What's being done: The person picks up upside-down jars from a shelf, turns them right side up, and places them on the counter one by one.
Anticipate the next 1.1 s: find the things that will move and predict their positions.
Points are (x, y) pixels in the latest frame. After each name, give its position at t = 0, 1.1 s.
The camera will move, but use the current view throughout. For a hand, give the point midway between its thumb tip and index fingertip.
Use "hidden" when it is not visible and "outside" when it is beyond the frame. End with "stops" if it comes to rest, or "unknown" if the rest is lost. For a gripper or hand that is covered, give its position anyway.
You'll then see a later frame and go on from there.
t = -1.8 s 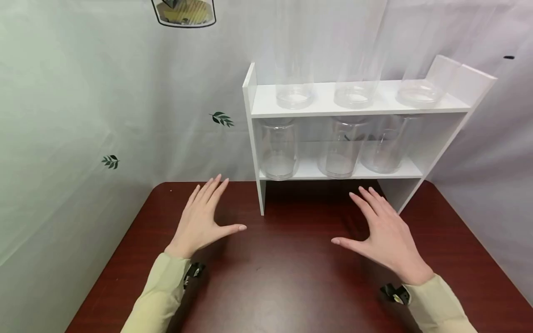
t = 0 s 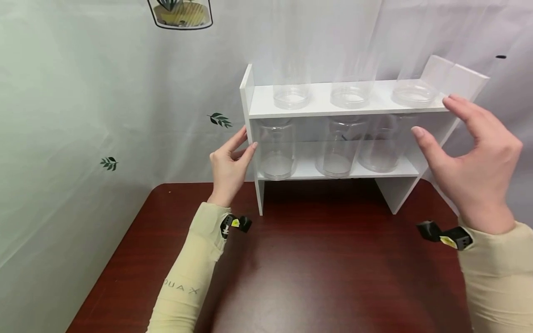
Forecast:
right hand: (435, 110) (456, 64)

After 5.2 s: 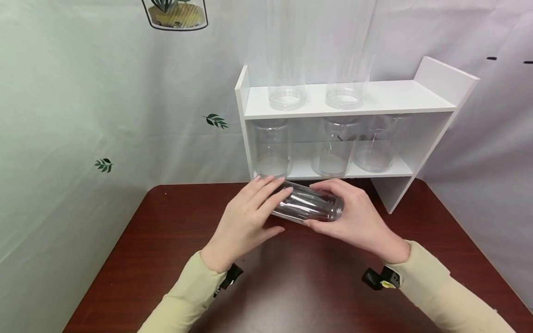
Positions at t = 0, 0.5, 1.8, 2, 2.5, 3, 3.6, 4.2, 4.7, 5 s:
tall clear plastic jar with lid: (298, 200) (294, 210) (215, 191) (211, 189) (205, 188) (203, 189) (207, 185) (214, 183) (221, 175) (221, 175)
left hand: (283, 209) (276, 211) (204, 202) (202, 202) (197, 201) (197, 200) (202, 196) (214, 191) (215, 182) (212, 180)
right hand: (306, 207) (301, 207) (453, 130) (447, 127) (437, 132) stops

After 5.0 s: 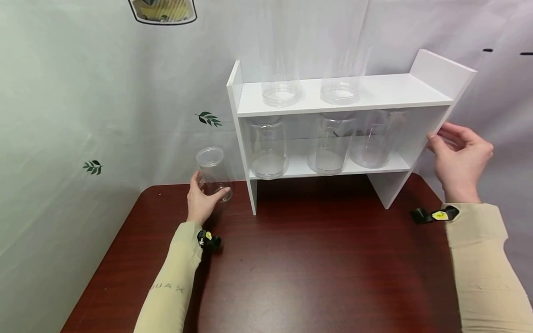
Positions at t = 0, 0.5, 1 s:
left hand: (207, 179) (192, 157) (238, 137)

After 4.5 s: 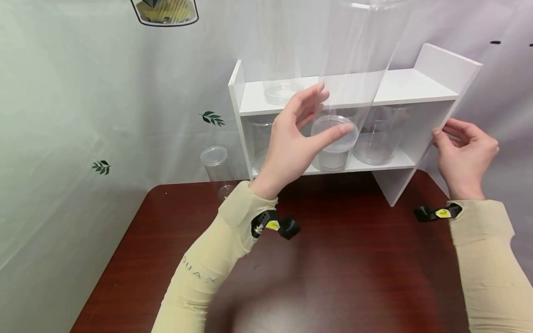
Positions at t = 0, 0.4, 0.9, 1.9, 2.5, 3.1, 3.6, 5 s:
tall clear plastic jar with lid: (354, 74) (325, 127) (293, 175) (296, 208) (301, 221) (307, 220) (315, 216) (400, 177)
left hand: (334, 104) (311, 149) (283, 191) (280, 221) (289, 227) (252, 183) (242, 155) (241, 142)
right hand: (442, 122) (441, 123) (442, 123) (338, 193) (313, 215) (319, 214) (329, 211) (395, 196)

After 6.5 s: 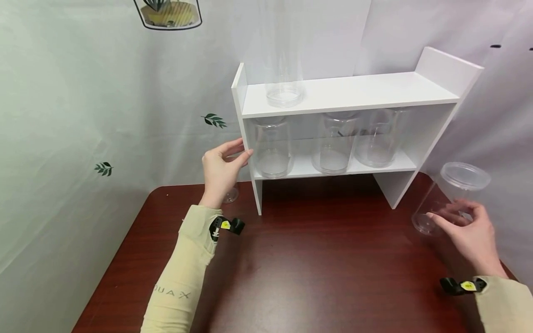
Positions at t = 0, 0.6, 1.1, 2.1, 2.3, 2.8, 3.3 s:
right hand: (444, 212) (442, 214) (446, 213) (487, 192) (482, 185) (414, 172) unknown

